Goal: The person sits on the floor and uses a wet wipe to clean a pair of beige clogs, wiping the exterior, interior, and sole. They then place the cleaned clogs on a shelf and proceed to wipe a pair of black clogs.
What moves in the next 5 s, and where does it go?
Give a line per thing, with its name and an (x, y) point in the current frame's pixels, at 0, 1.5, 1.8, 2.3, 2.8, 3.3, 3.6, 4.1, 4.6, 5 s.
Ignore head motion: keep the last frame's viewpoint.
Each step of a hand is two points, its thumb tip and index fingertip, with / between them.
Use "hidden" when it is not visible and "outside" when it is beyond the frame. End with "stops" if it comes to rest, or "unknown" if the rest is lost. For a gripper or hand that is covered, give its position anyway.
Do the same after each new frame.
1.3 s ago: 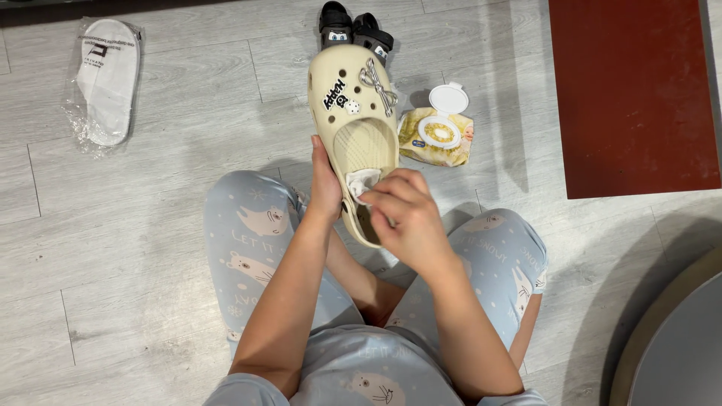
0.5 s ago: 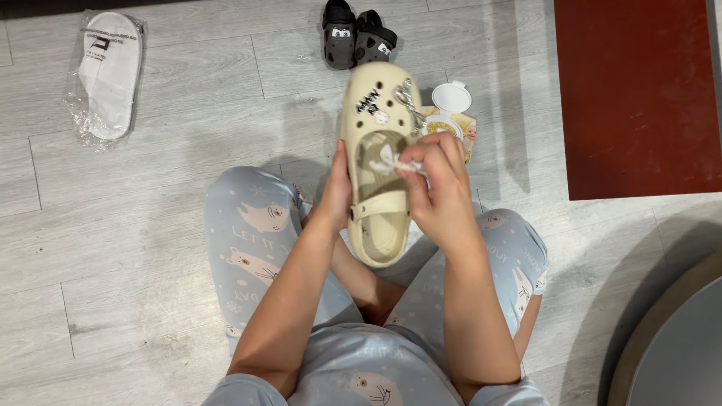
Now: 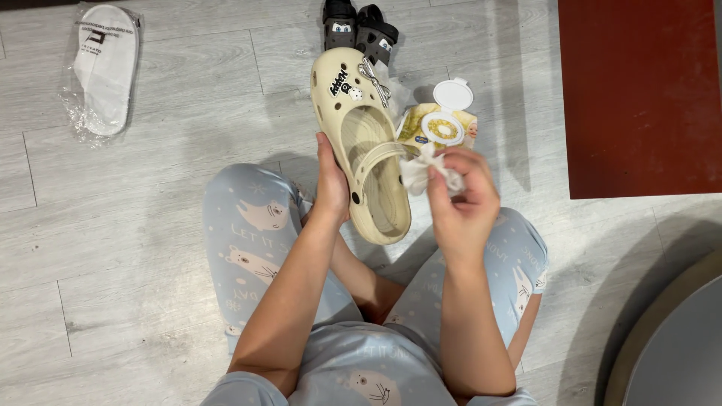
beige clog with bow and Happy charms: (362, 144) (367, 141) (357, 134) (360, 136) (368, 141) (354, 136) (341, 129) (376, 135) (359, 142) (379, 154)
white wet wipe: (428, 171) (383, 224) (420, 208) (399, 179) (421, 173) (442, 163) (413, 175) (413, 181) (435, 184) (397, 195)
left hand: (320, 136)/(360, 124) (324, 132)/(364, 127) (313, 128)/(349, 113) (317, 130)/(363, 122) (323, 134)/(359, 120) (315, 139)/(350, 123) (307, 149)/(339, 127) (352, 164)/(375, 154) (318, 146)/(351, 127) (334, 145)/(372, 134)
right hand: (431, 170)/(441, 160) (381, 222)/(367, 204) (431, 205)/(424, 190) (393, 206)/(368, 183) (438, 181)/(435, 159) (460, 177)/(465, 153) (423, 200)/(421, 177) (415, 178)/(402, 175) (445, 176)/(430, 175) (412, 198)/(390, 172)

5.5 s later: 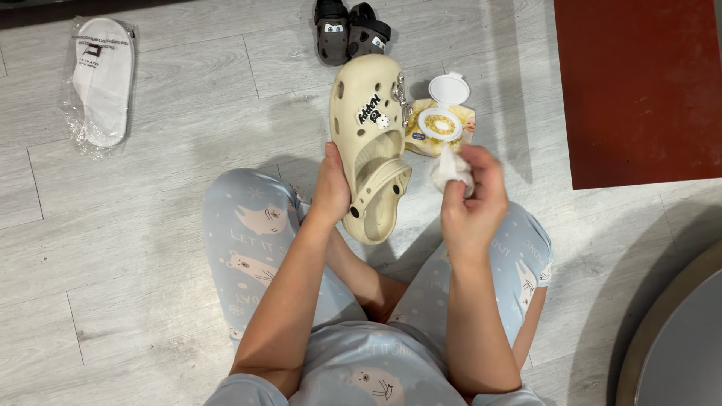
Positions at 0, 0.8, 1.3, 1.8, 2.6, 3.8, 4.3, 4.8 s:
beige clog with bow and Happy charms: (369, 148) (377, 149) (373, 151) (373, 152) (375, 152) (387, 113) (359, 107) (383, 107)
white wet wipe: (451, 171) (417, 177) (424, 173) (423, 174) (424, 172) (407, 150) (361, 177) (436, 154)
left hand: (328, 144)/(366, 144) (339, 154)/(369, 164) (332, 157)/(369, 159) (328, 153)/(365, 145) (330, 137)/(370, 133) (356, 147)/(391, 146) (332, 140)/(369, 138) (345, 138)/(387, 138)
right hand: (458, 182)/(457, 150) (433, 190)/(416, 166) (438, 184)/(425, 156) (434, 187)/(419, 161) (429, 172)/(428, 151) (413, 168)/(418, 142) (382, 211)/(357, 185) (435, 163)/(441, 152)

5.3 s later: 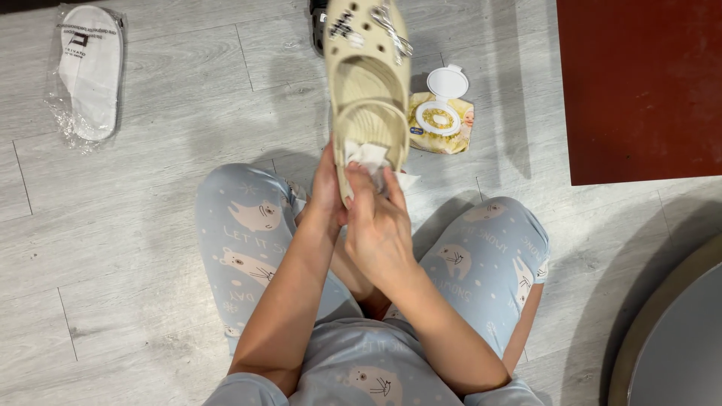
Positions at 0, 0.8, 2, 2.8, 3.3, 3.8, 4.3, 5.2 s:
white wet wipe: (371, 161) (403, 129) (373, 168) (364, 170) (363, 168) (367, 166) (371, 166) (416, 180)
left hand: (331, 130)/(366, 131) (339, 132)/(372, 126) (334, 136)/(370, 140) (325, 140)/(358, 137) (327, 131)/(361, 135) (329, 140)/(360, 141) (335, 136)/(368, 145) (323, 133)/(361, 124)
right hand: (356, 202)/(359, 166) (405, 174)/(415, 144) (366, 201)/(362, 168) (366, 203)/(358, 171) (369, 201)/(359, 168) (370, 197)/(365, 164) (369, 195)/(366, 156) (450, 177)/(449, 151)

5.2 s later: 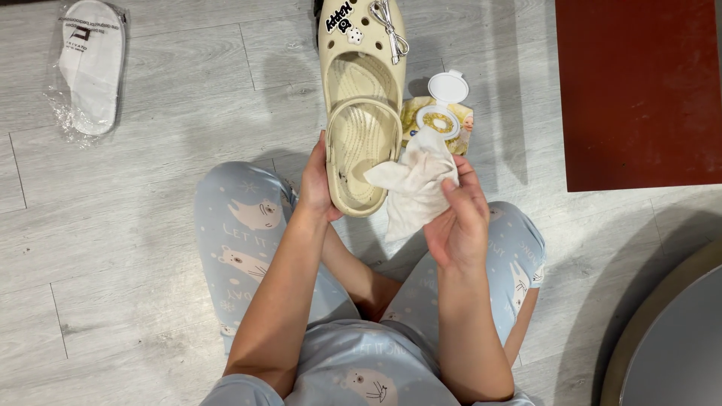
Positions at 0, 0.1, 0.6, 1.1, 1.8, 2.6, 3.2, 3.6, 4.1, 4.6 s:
beige clog with bow and Happy charms: (362, 96) (363, 97) (357, 95) (374, 100) (385, 106) (399, 107) (400, 106) (394, 106) stops
white wet wipe: (415, 183) (413, 186) (436, 183) (448, 169) (387, 160) (377, 163) (377, 165) (367, 178) (370, 177) (367, 183)
left hand: (322, 135)/(360, 127) (322, 136)/(359, 128) (319, 134)/(370, 130) (331, 136)/(379, 137) (339, 140)/(372, 137) (350, 138)/(384, 141) (352, 134)/(388, 139) (347, 138)/(382, 141) stops
right hand: (449, 181)/(448, 155) (437, 187)/(439, 156) (456, 178)/(449, 161) (426, 188)/(438, 185) (365, 192)/(358, 180) (378, 181)/(371, 168) (379, 187)/(368, 174) (378, 192)/(365, 182) (380, 191)/(368, 181) (372, 202)/(360, 193)

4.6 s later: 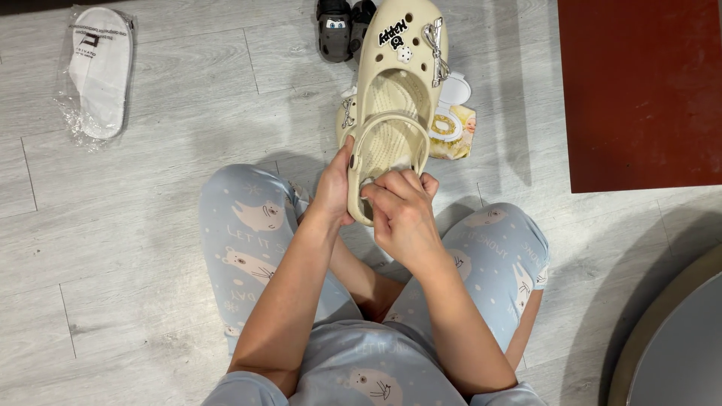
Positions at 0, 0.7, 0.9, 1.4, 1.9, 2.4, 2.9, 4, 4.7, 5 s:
beige clog with bow and Happy charms: (397, 109) (389, 104) (388, 104) (389, 100) (392, 96) (391, 97) (372, 95) (391, 105) (386, 100) (367, 100)
white wet wipe: (370, 184) (370, 178) (368, 181) (370, 176) (373, 173) (403, 190) (418, 191) hidden hidden (363, 142)
left hand: (348, 138)/(382, 139) (342, 138)/(378, 139) (340, 137)/(375, 137) (343, 134)/(379, 135) (344, 130)/(379, 131) (345, 132)/(377, 131) (328, 132)/(364, 129) (345, 145)/(377, 145) (339, 143)/(373, 143) (328, 146)/(360, 141)
right hand: (376, 203)/(364, 193) (378, 200)/(366, 186) (374, 201)/(364, 191) (375, 195)/(364, 182) (377, 193)/(366, 181) (408, 182)/(403, 171) (435, 194)/(428, 165) (393, 148)/(385, 129) (388, 142)/(377, 122) (373, 165)/(357, 148)

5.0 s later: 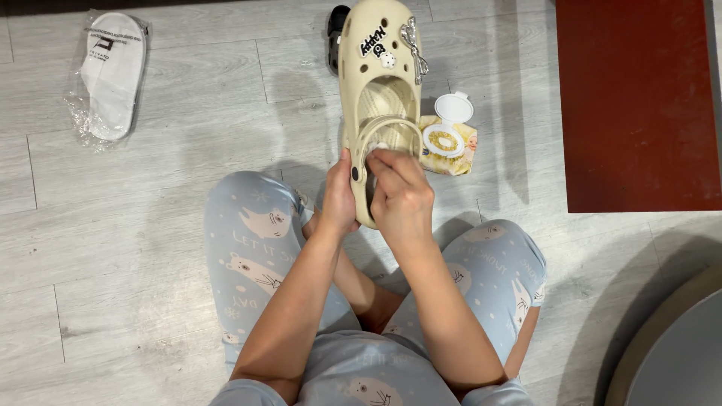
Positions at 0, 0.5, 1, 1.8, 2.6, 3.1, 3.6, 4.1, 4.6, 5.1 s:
beige clog with bow and Happy charms: (380, 111) (402, 111) (381, 112) (377, 116) (402, 112) (379, 104) (394, 106) (363, 120) (375, 125) (369, 119)
white wet wipe: (379, 149) (384, 148) (389, 146) (374, 210) (373, 205) (373, 202) (386, 193) (440, 182) (389, 178) (365, 178)
left hand: (341, 152)/(371, 149) (357, 148)/(384, 149) (344, 151)/(370, 148) (338, 146)/(366, 150) (359, 142)/(381, 144) (339, 138)/(351, 124) (354, 146)/(363, 129) (334, 142)/(371, 138) (353, 144)/(397, 144) (344, 141)/(380, 144)
right hand: (386, 172)/(373, 154) (404, 160)/(396, 135) (389, 180)/(376, 151) (386, 210)/(367, 198) (404, 165)/(395, 144) (380, 207)/(366, 191) (387, 189)/(383, 175) (471, 175)/(446, 156) (406, 201)/(390, 184) (379, 208)/(366, 190)

